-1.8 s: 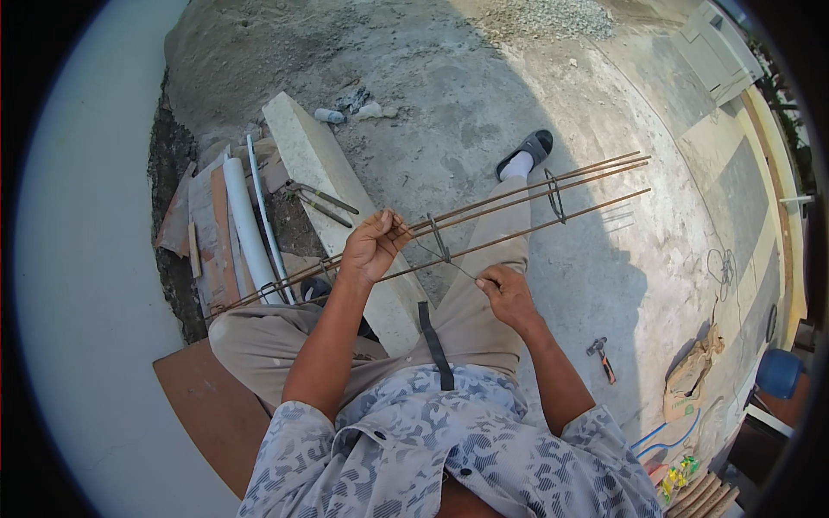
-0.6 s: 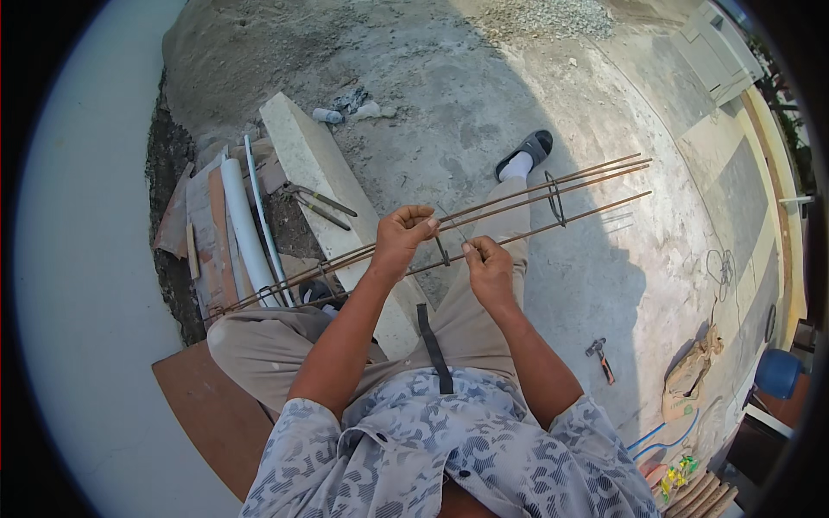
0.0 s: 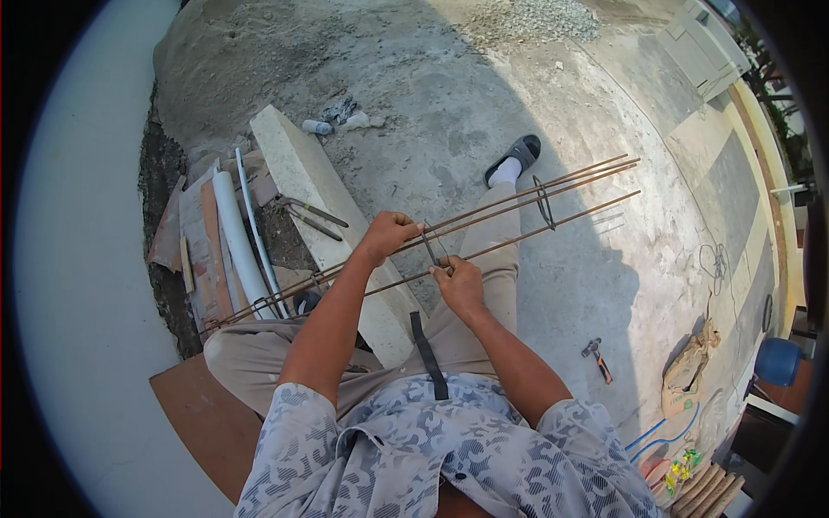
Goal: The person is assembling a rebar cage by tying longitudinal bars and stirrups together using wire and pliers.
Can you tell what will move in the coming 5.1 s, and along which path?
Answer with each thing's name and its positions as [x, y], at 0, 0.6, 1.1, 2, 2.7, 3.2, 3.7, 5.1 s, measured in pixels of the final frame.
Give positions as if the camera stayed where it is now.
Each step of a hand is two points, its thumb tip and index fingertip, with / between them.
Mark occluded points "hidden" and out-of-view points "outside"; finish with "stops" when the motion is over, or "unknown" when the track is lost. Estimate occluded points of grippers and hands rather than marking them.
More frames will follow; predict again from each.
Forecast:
thin tie wire: [439, 245] [433, 251] [432, 248] [426, 236] [430, 228] [439, 236] [446, 223] [434, 239]
left hand: [423, 226]/[414, 234] [425, 227]/[417, 230] [424, 226]/[413, 227] [425, 226]/[420, 223] [429, 235]/[422, 231] [431, 235]/[424, 232] [430, 236]/[424, 232] [433, 244]/[428, 240]
right hand: [433, 268]/[442, 264] [443, 270]/[441, 275] [439, 273]/[438, 276] [429, 251]/[432, 256] [436, 225]/[444, 221] [445, 258]/[450, 247] [446, 265]/[444, 229] [444, 248]/[448, 246]

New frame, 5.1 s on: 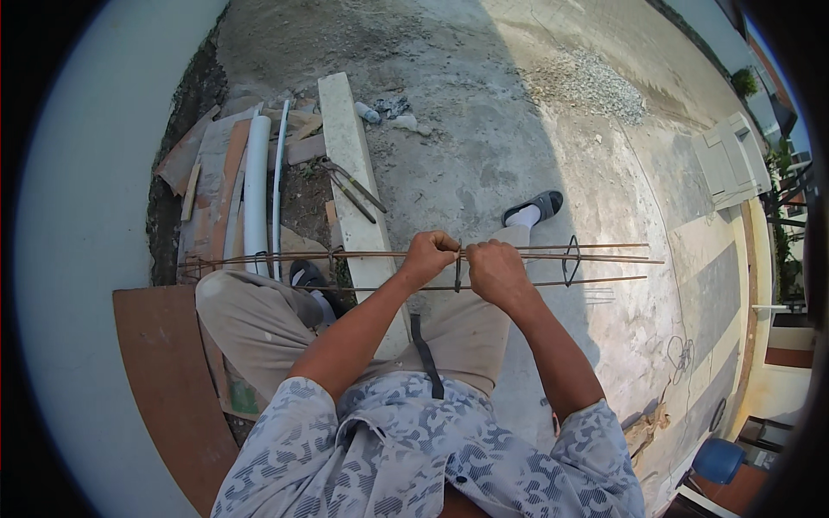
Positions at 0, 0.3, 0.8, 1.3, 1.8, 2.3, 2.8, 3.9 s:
rebar cage with stirrups: [457, 268] [460, 269] [455, 269] [424, 272] [451, 273] [459, 270] [456, 275] [451, 285]
long-handled pincer pliers: [351, 186] [351, 186] [351, 186] [347, 186] [394, 168] [515, 246] [489, 224] [492, 227]
thin tie wire: [462, 251] [465, 240] [454, 240] [459, 234] [465, 229] [469, 224] [466, 248] hidden
left hand: [459, 256]/[455, 251] [465, 258]/[461, 252] [469, 254]/[458, 253] [474, 255]/[473, 252] [467, 253]/[466, 240] [460, 260]/[463, 245] [471, 274]/[467, 249] [513, 257]/[506, 236]
right hand: [473, 262]/[475, 261] [471, 238]/[471, 234] [456, 242]/[463, 240] [361, 222]/[357, 185] [405, 210]/[411, 193] [549, 255]/[529, 232] [527, 214]/[495, 199] [524, 227]/[523, 220]

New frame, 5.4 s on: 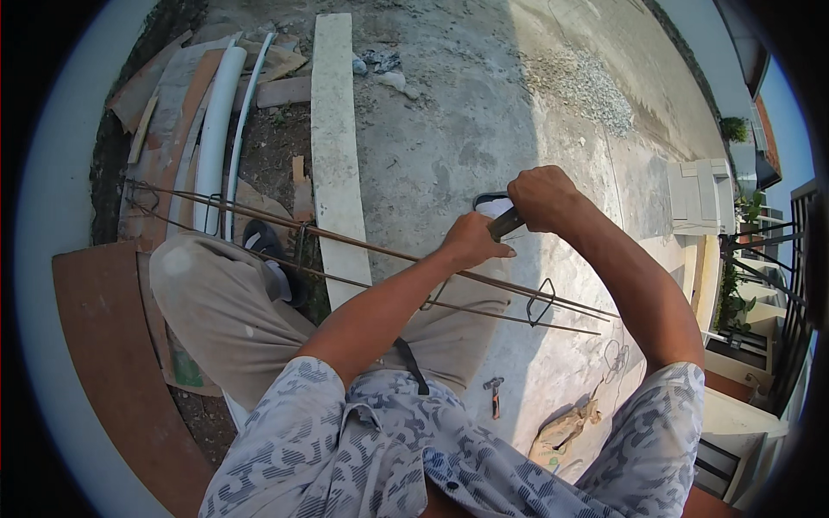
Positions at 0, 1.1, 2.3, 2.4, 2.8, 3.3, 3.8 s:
long-handled pincer pliers: [501, 225] [498, 232] [503, 232] [504, 236] [446, 223] [365, 179] [339, 170]
thin tie wire: hidden hidden [469, 235] [475, 235] [432, 215] [330, 221] [339, 219]
left hand: [506, 253]/[487, 240] [507, 255]/[489, 244] [487, 261]/[486, 241] [482, 243]/[483, 231] [430, 213]/[431, 214] [310, 214]/[314, 219] [314, 212]/[317, 216]
right hand: [530, 208]/[531, 205] [530, 222]/[533, 221] [539, 224]/[545, 222] [540, 238]/[548, 236] [465, 259]/[473, 270] [379, 208]/[383, 190] [357, 205]/[357, 185]

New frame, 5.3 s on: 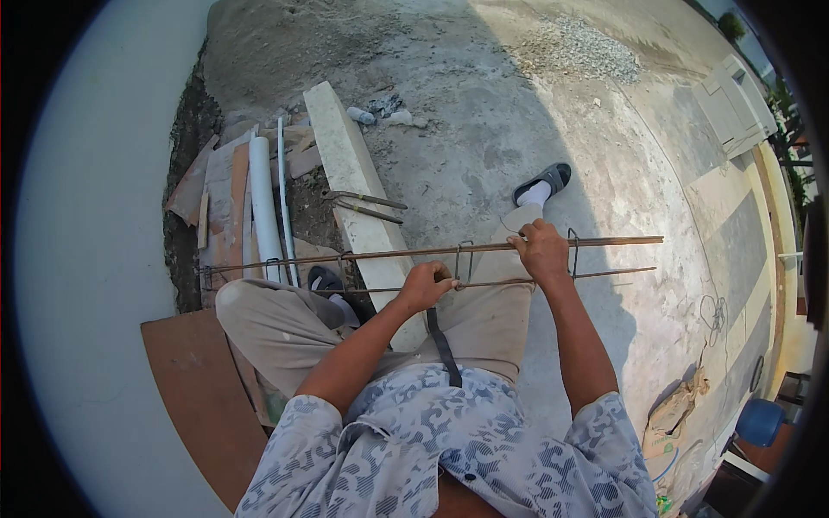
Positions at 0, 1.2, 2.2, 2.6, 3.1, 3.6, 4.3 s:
rebar cage with stirrups: [464, 262] [461, 253] [458, 247] stops
thin tie wire: [506, 221] [510, 220] [463, 286] [451, 276] [451, 265] [450, 263] [466, 280]
left hand: [452, 280]/[444, 279] [385, 243]/[387, 245] [449, 266]/[443, 262] [448, 263]/[442, 262] [452, 264]/[442, 265] [445, 269]/[444, 267] [457, 269]/[447, 269]
right hand: [513, 240]/[524, 234] [519, 239]/[536, 238] [481, 279]/[488, 276] [454, 282]/[464, 262] [453, 272]/[455, 265] [458, 273]/[459, 265] [473, 299]/[478, 300]

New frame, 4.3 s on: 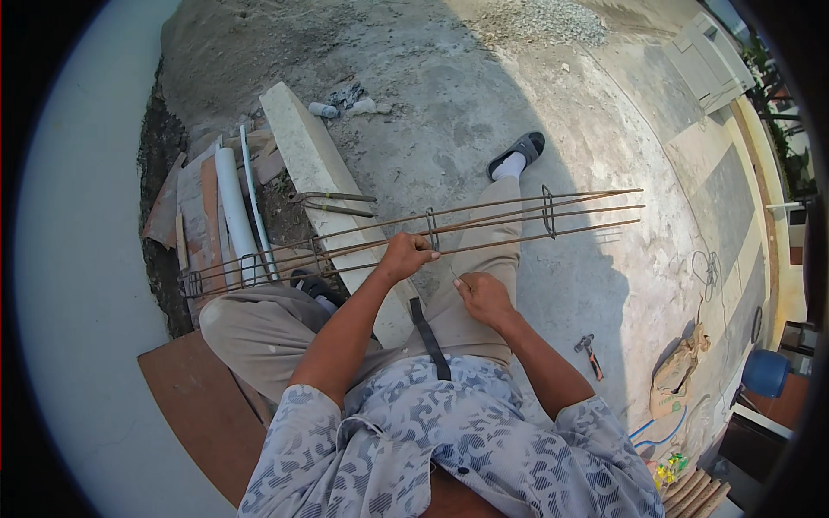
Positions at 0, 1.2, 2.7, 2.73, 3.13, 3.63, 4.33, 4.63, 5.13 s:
thin tie wire: [447, 265] [439, 266] [441, 259] [442, 259] [447, 256] [442, 266] [442, 263] [432, 255] [440, 258]
left hand: [437, 255]/[427, 257] [436, 253]/[426, 254] [441, 263]/[429, 258] [441, 264]/[429, 258] [441, 262]/[429, 257] [438, 263]/[430, 258] [441, 266]/[436, 261] [442, 263]/[438, 257] [449, 257]/[448, 238]
right hand: [456, 284]/[462, 284] [446, 277]/[447, 281] [448, 247]/[452, 250] [447, 248]/[452, 252] [453, 273]/[460, 250] [448, 280]/[452, 282] [456, 264]/[463, 266] [420, 249]/[435, 245] [355, 216]/[347, 191]

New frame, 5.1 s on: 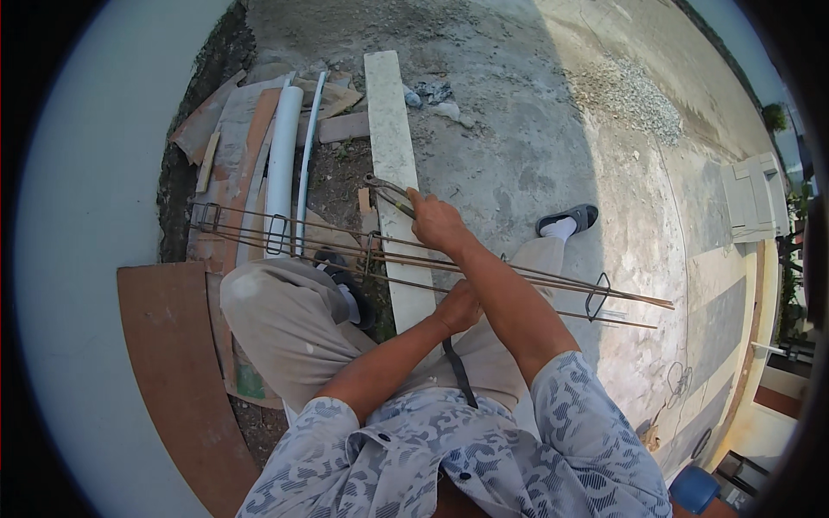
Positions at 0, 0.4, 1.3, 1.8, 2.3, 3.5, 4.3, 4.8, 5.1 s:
rebar cage with stirrups: [473, 276] [490, 273] stops
long-handled pincer pliers: [400, 201] [528, 277] [523, 308] [509, 322] [514, 342] [500, 331] stops
left hand: [492, 301]/[497, 283] [484, 301]/[480, 294] [476, 297]/[475, 291] [475, 298]/[475, 291] [496, 325]/[514, 305] [510, 354]/[517, 345] [508, 357]/[516, 352] [506, 355]/[511, 353] [499, 359]/[504, 353]
right hand: [415, 225]/[415, 195] [529, 306]/[533, 286] [533, 320]/[531, 296] [525, 341]/[532, 334] [510, 359]/[516, 359] [496, 373]/[511, 365] [498, 380]/[503, 381] [502, 379]/[513, 376] [498, 380]/[506, 379]

